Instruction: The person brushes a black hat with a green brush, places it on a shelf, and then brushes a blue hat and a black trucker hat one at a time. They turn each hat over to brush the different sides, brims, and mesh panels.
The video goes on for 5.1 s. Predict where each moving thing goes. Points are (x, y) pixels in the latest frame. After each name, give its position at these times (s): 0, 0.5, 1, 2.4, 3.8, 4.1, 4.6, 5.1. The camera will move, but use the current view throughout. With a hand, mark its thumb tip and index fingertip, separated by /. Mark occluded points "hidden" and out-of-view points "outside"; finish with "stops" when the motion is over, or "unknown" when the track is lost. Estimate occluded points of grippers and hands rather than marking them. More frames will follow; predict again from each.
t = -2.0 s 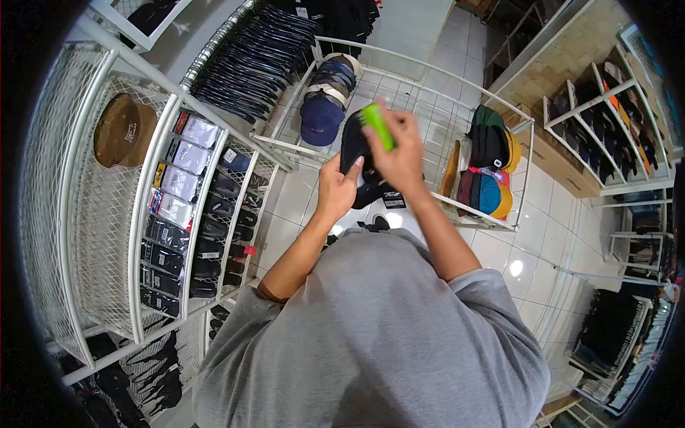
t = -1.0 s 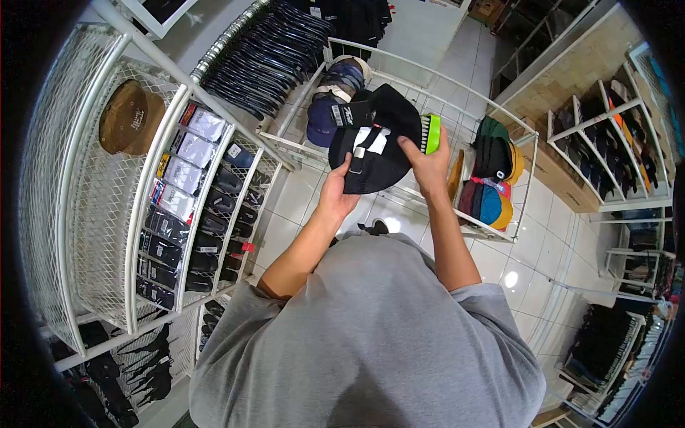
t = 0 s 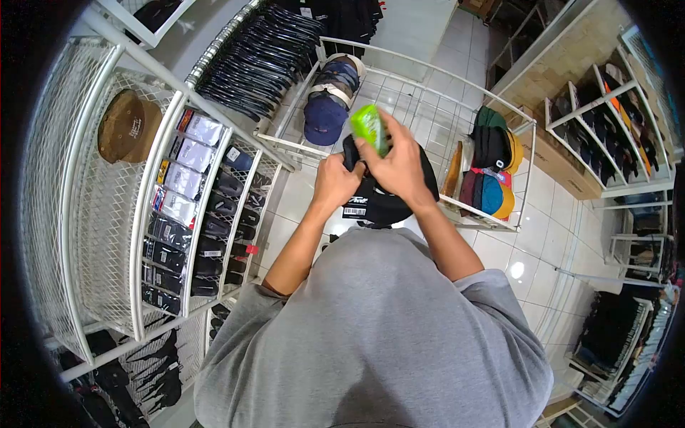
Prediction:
black cap with white logo: (385, 195) (382, 171) (378, 168) (360, 144) (339, 158) (248, 163) (174, 207) (96, 235)
green brush: (369, 128) (403, 127) (404, 131) (427, 139) (389, 147) (362, 128) (218, 223) (116, 236)
left hand: (362, 163)/(349, 173) (356, 158)/(354, 165) (355, 156)/(352, 157) (326, 144)/(324, 143) (308, 154)/(302, 150) (221, 176)/(222, 175) (164, 228)/(172, 220) (112, 250)/(115, 248)
right hand: (363, 141)/(385, 107) (389, 129)/(423, 109) (389, 131)/(430, 120) (417, 144)/(428, 122) (386, 160)/(388, 128) (355, 137)/(360, 114) (200, 244)/(194, 227) (125, 227)/(104, 229)

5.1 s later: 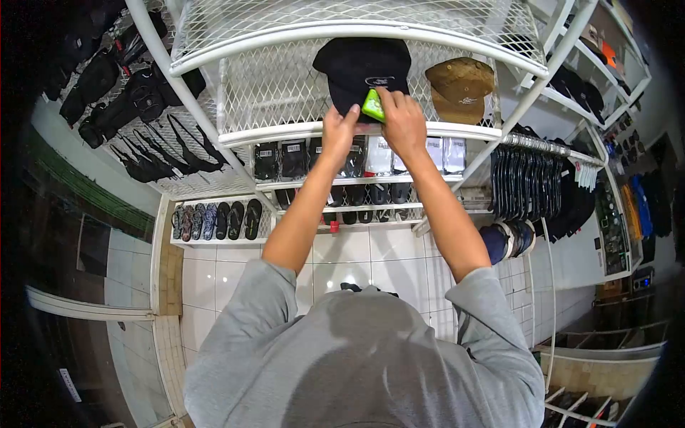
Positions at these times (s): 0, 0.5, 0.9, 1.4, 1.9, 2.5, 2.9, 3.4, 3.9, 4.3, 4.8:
black cap with white logo: (362, 73) (386, 76) stops
green brush: (374, 105) (386, 115) (394, 112) (386, 129) (476, 257) (498, 258) (489, 262) (499, 304) (479, 350) (475, 368) (493, 404)
blue cap with pink logo: (493, 243) (493, 243) (493, 243) (493, 243) (493, 243) (492, 244) (492, 245) (522, 265) (477, 313) (482, 330) (490, 369)
left hand: (359, 103)/(357, 105) (360, 109)/(343, 99) (365, 115)/(358, 102) (365, 131)/(363, 116) (441, 247)/(446, 231) (486, 261)/(490, 254) (489, 257)/(506, 238) (514, 269)/(513, 266) (488, 288)/(489, 290) (494, 309)/(492, 313) (508, 355)/(504, 357)
right hand: (385, 117)/(381, 88) (373, 126)/(394, 103) (380, 125)/(401, 98) (374, 146)/(385, 116) (474, 248)/(476, 250) (496, 249)/(507, 251) (486, 259)/(490, 256) (519, 290)/(508, 291) (502, 327)/(494, 330) (503, 359)/(494, 353) (507, 407)/(509, 397)

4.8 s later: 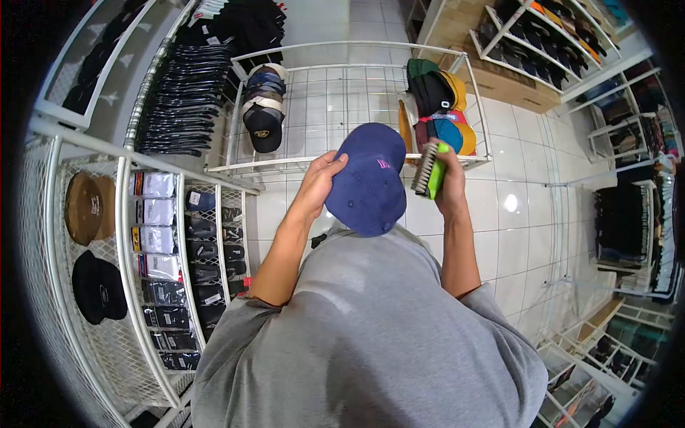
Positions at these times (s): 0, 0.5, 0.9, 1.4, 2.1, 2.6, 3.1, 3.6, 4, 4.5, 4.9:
green brush: (430, 169) (400, 147) (396, 130) (372, 148) (391, 122) (374, 139) (361, 134) (367, 123) (385, 109) (389, 113) (384, 131)
blue cap with pink logo: (367, 179) (379, 188) (375, 185) (365, 185) (362, 176) (358, 182) (359, 177) (356, 170) (355, 172) (347, 166) (343, 170)
left hand: (347, 156)/(355, 156) (364, 149)/(377, 159) (343, 135)/(363, 170) (324, 125)/(365, 148) (339, 138)/(359, 156) (338, 150)/(349, 158) (311, 124)/(346, 133) (314, 124)/(339, 133) (319, 130)/(339, 134) (306, 127)/(329, 131) (293, 132)/(320, 132)
right hand: (440, 151)/(429, 140) (391, 162)/(403, 125) (385, 146)/(391, 109) (361, 169)/(361, 130) (378, 133)/(391, 103) (362, 159)/(364, 122) (353, 155)/(349, 117) (355, 144)/(360, 104) (369, 125)/(378, 93) (372, 131)/(382, 99) (371, 148)/(378, 113)

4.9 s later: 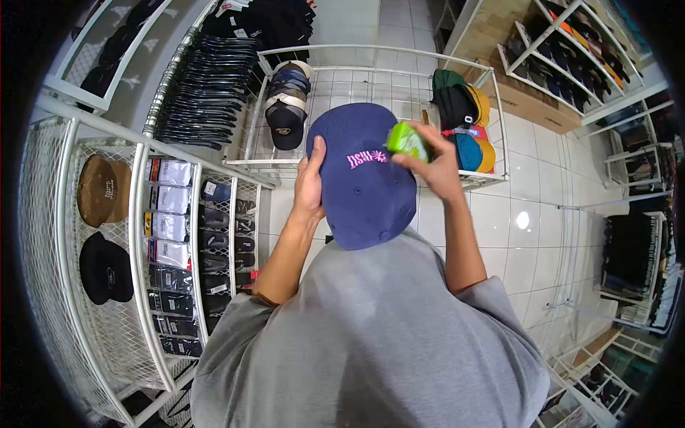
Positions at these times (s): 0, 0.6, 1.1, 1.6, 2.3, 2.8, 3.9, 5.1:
green brush: (408, 142) (421, 137) (415, 125) (381, 131) (385, 139) (407, 134) (371, 138) (427, 141)
blue cap with pink logo: (363, 175) (365, 167) (377, 179) (370, 185) (374, 184) (364, 172) (375, 187) (397, 180)
left hand: (317, 135)/(344, 137) (316, 130)/(342, 128) (339, 135)/(361, 138) (304, 126)/(370, 136) (340, 133)/(364, 144) (328, 129)/(350, 132) (313, 124)/(372, 136) (374, 134)/(388, 143)
right hand: (393, 158)/(403, 123) (407, 147)/(423, 118) (397, 142)/(408, 104) (365, 152)/(367, 112) (370, 162)/(372, 122) (392, 142)/(405, 118) (361, 156)/(361, 117) (410, 149)/(429, 124)

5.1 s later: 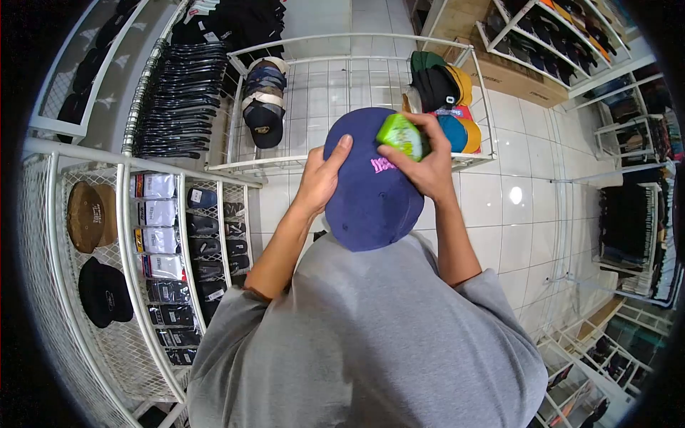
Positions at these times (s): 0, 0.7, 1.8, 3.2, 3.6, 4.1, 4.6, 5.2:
green brush: (401, 137) (401, 136) (337, 155) (413, 140) (363, 130) (305, 169) (316, 144) (316, 146)
blue cap with pink logo: (372, 181) (356, 170) (364, 192) (351, 152) (334, 172) (334, 193) (337, 187) (336, 186)
left hand: (343, 136)/(361, 142) (316, 135)/(334, 133) (301, 122)/(350, 128) (303, 162)/(320, 140) (294, 162)/(321, 151) (275, 142)/(321, 140) (285, 133)/(319, 134) (291, 133)/(328, 133)
right hand: (383, 148)/(402, 118) (389, 142)/(403, 119) (333, 179)/(319, 135) (426, 133)/(397, 113) (353, 146)/(351, 105) (320, 191)/(287, 163) (326, 171)/(296, 141) (330, 174)/(298, 142)

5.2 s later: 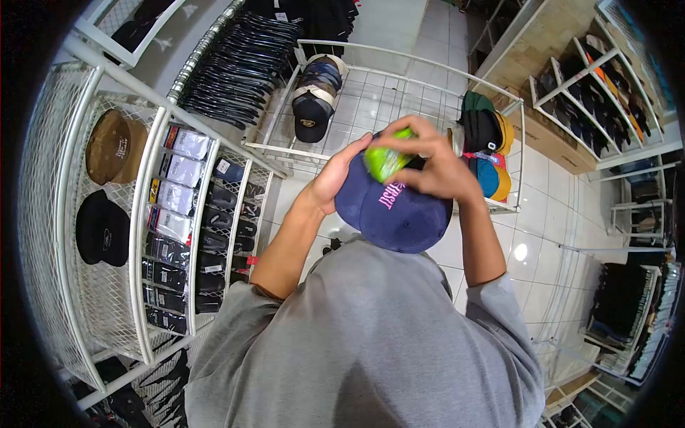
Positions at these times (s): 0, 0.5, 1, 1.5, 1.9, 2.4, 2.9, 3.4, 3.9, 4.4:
green brush: (390, 155) (456, 131) (460, 177) (447, 173) (447, 157) (462, 161) (425, 157) (407, 163) (375, 198) (370, 198)
blue cap with pink logo: (393, 198) (389, 179) (404, 175) (396, 198) (397, 195) (386, 188) (389, 191) (378, 194) (370, 173) (367, 172)
left hand: (366, 135)/(399, 146) (349, 138)/(381, 140) (353, 169)/(379, 164) (394, 173)/(409, 168) (392, 158)/(408, 161) (376, 145)/(398, 153) (387, 143)/(403, 158) (374, 143)/(396, 160) (360, 140)/(385, 151) (358, 140)/(384, 149)
right hand: (392, 184)/(375, 145) (441, 141)/(455, 112) (460, 184)/(456, 149) (436, 199)/(436, 152) (428, 175)/(446, 131) (441, 176)/(459, 138) (409, 182)/(416, 137) (400, 183)/(402, 142) (384, 210)/(366, 175) (379, 213)/(356, 183)

